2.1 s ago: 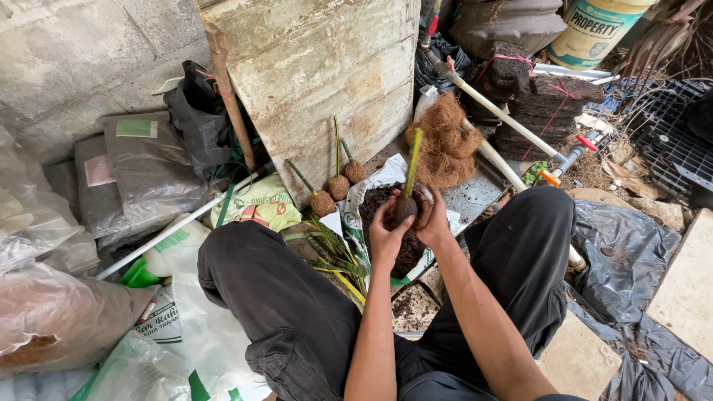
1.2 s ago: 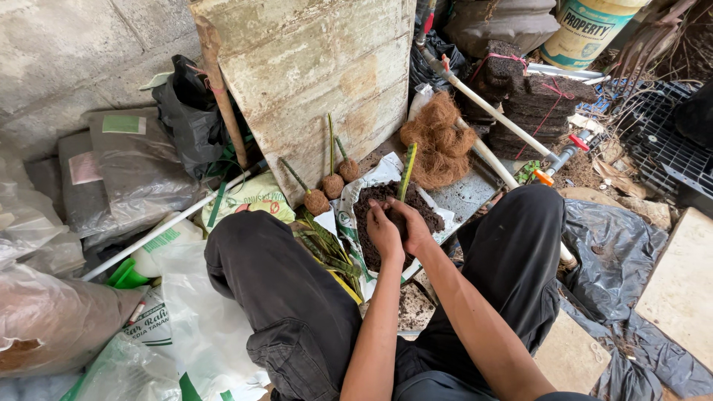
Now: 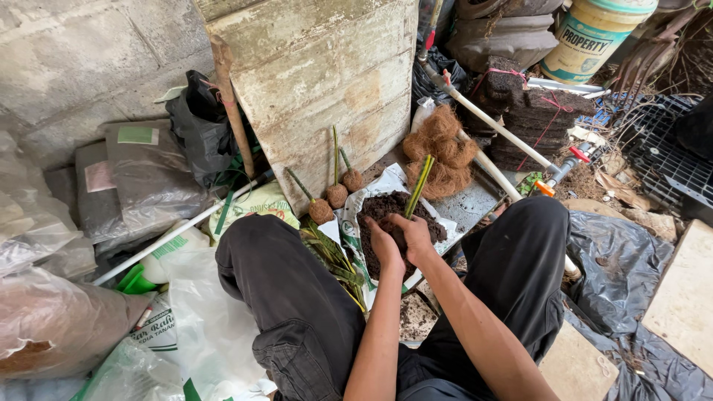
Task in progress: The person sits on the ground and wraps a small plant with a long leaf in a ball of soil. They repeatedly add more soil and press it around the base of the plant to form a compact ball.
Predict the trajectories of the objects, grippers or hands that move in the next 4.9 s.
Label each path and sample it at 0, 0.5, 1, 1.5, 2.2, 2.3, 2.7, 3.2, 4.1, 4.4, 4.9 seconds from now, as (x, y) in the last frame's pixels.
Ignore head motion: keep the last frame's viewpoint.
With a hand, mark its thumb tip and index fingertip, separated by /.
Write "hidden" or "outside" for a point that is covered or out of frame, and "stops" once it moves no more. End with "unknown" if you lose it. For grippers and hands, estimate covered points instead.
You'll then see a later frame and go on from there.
left hand: (367, 219)/(389, 218) (380, 215)/(392, 211) (382, 217)/(395, 212) (381, 217)/(392, 212) (398, 215)/(400, 207) (386, 212)/(400, 209) (388, 213)/(396, 209) (385, 210)/(388, 210) (404, 212)/(409, 216) (401, 214)/(401, 205) (412, 214)/(413, 211)
right hand: (391, 216)/(390, 218) (408, 209)/(398, 208) (402, 205)/(401, 212) (408, 198)/(390, 202) (414, 199)/(400, 207) (403, 205)/(392, 206) (407, 201)/(397, 204) (412, 203)/(393, 204) (409, 202)/(403, 205) (416, 198)/(401, 198) (409, 203)/(402, 204)

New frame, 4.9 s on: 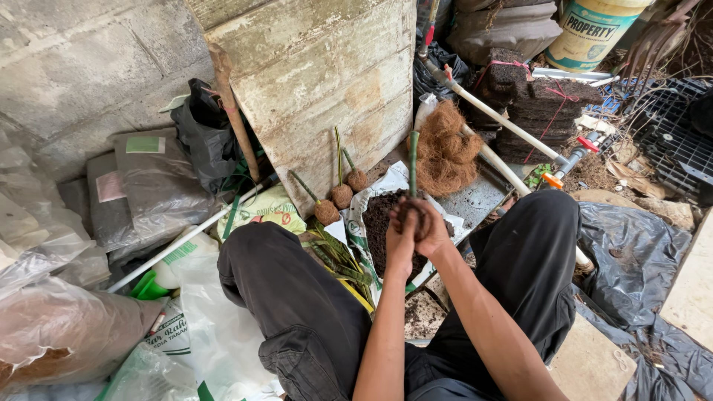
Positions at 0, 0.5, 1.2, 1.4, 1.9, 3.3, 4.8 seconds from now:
left hand: (413, 211)/(415, 208) (422, 220)/(408, 206) (425, 222)/(412, 206) (422, 221)/(410, 207) (401, 213)/(407, 208) (403, 221)/(396, 211) (388, 217)/(395, 206)

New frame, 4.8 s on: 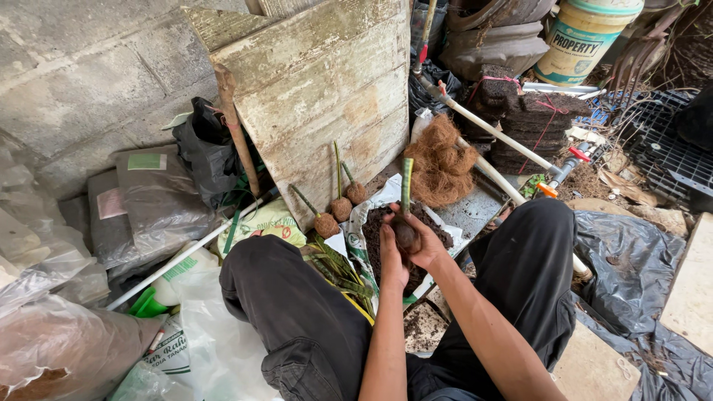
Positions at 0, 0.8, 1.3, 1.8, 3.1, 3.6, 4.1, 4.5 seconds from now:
left hand: (386, 225)/(392, 215) (407, 234)/(393, 209) (421, 230)/(405, 215) (422, 231)/(397, 213) (393, 224)/(400, 215) (403, 226)/(405, 220) (413, 229)/(403, 218) (389, 224)/(397, 216)
right hand: (407, 213)/(393, 206) (405, 211)/(391, 207) (406, 211)/(404, 219) (406, 213)/(398, 221) (407, 212)/(397, 210) (405, 210)/(401, 216) (410, 213)/(403, 223) (408, 218)/(395, 212)

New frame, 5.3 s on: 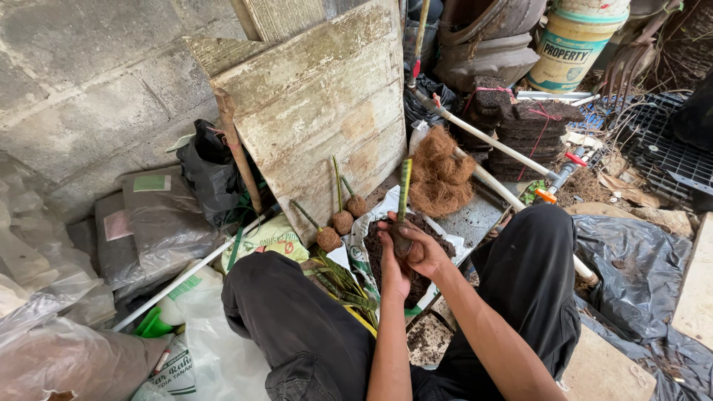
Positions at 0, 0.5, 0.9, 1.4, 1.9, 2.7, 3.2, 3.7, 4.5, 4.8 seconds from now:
left hand: (380, 236)/(396, 226) (419, 241)/(406, 231) (422, 244)/(400, 224) (400, 236)/(402, 228) (419, 241)/(405, 230) (381, 233)/(390, 227) (382, 232)/(391, 226) (397, 230)/(393, 223) (390, 240)/(389, 223) (391, 240)/(390, 222)
right hand: (405, 231)/(392, 219) (405, 223)/(402, 228) (415, 219)/(403, 225) (414, 226)/(394, 227) (403, 227)/(399, 231) (399, 225)/(387, 220) (408, 223)/(389, 223) (408, 221)/(390, 217) (405, 227)/(391, 222) (401, 230)/(389, 223)

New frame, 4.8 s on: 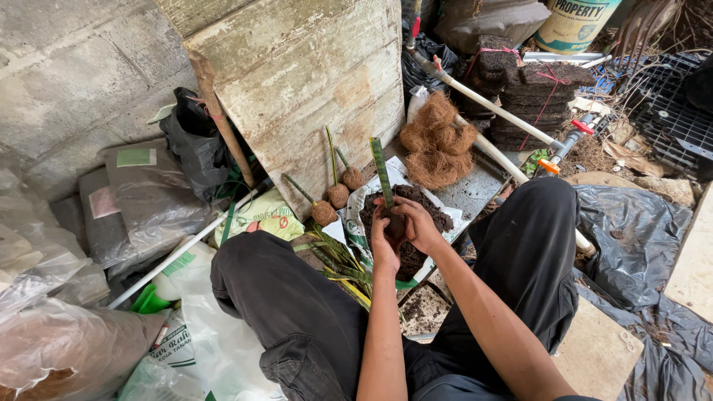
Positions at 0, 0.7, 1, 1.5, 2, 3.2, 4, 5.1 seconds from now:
left hand: (385, 218)/(385, 200) (385, 218)/(385, 200) (380, 221)/(383, 204) (383, 220)/(384, 199) (407, 211)/(398, 198) (409, 213)/(405, 209) (413, 215)/(406, 212) (416, 226)/(394, 200)
right hand: (396, 209)/(383, 200) (396, 207)/(381, 201) (399, 206)/(384, 201) (403, 200)/(385, 199) (400, 195)/(397, 202) (400, 199)/(396, 203) (394, 203)/(397, 209) (413, 191)/(395, 193)

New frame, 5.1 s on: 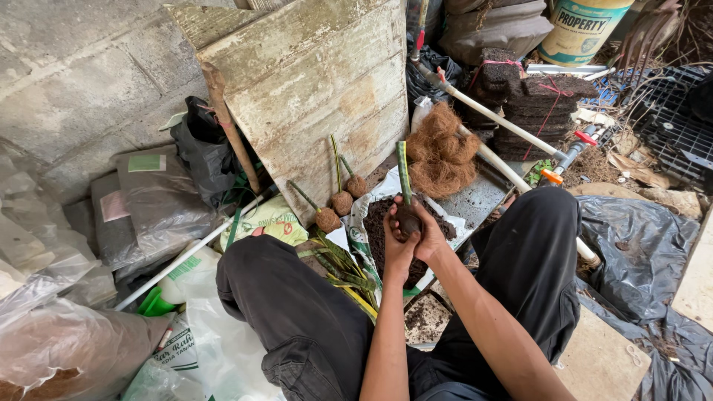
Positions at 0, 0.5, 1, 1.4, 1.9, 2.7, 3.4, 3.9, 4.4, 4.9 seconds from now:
long-leaf plant cutting in a dark soil ball: (407, 215) (402, 215) (404, 221) (399, 219) (406, 222) (370, 242) (363, 256) (363, 258) (359, 255) (356, 230)
left hand: (417, 231)/(395, 206) (410, 225)/(401, 212) (423, 234)/(395, 207) (416, 233)/(398, 208) (426, 233)/(403, 212) (381, 237)/(376, 244) (372, 248)/(370, 255) (372, 251)/(370, 258) (371, 248)/(366, 255) (370, 224)/(365, 228)
right hand: (414, 197)/(397, 198) (409, 206)/(398, 204) (400, 207)/(397, 212) (404, 209)/(389, 208) (399, 207)/(400, 215) (397, 230)/(400, 233) (384, 268)/(376, 236) (369, 251)/(374, 250) (379, 220)/(371, 220) (381, 200)/(371, 196)

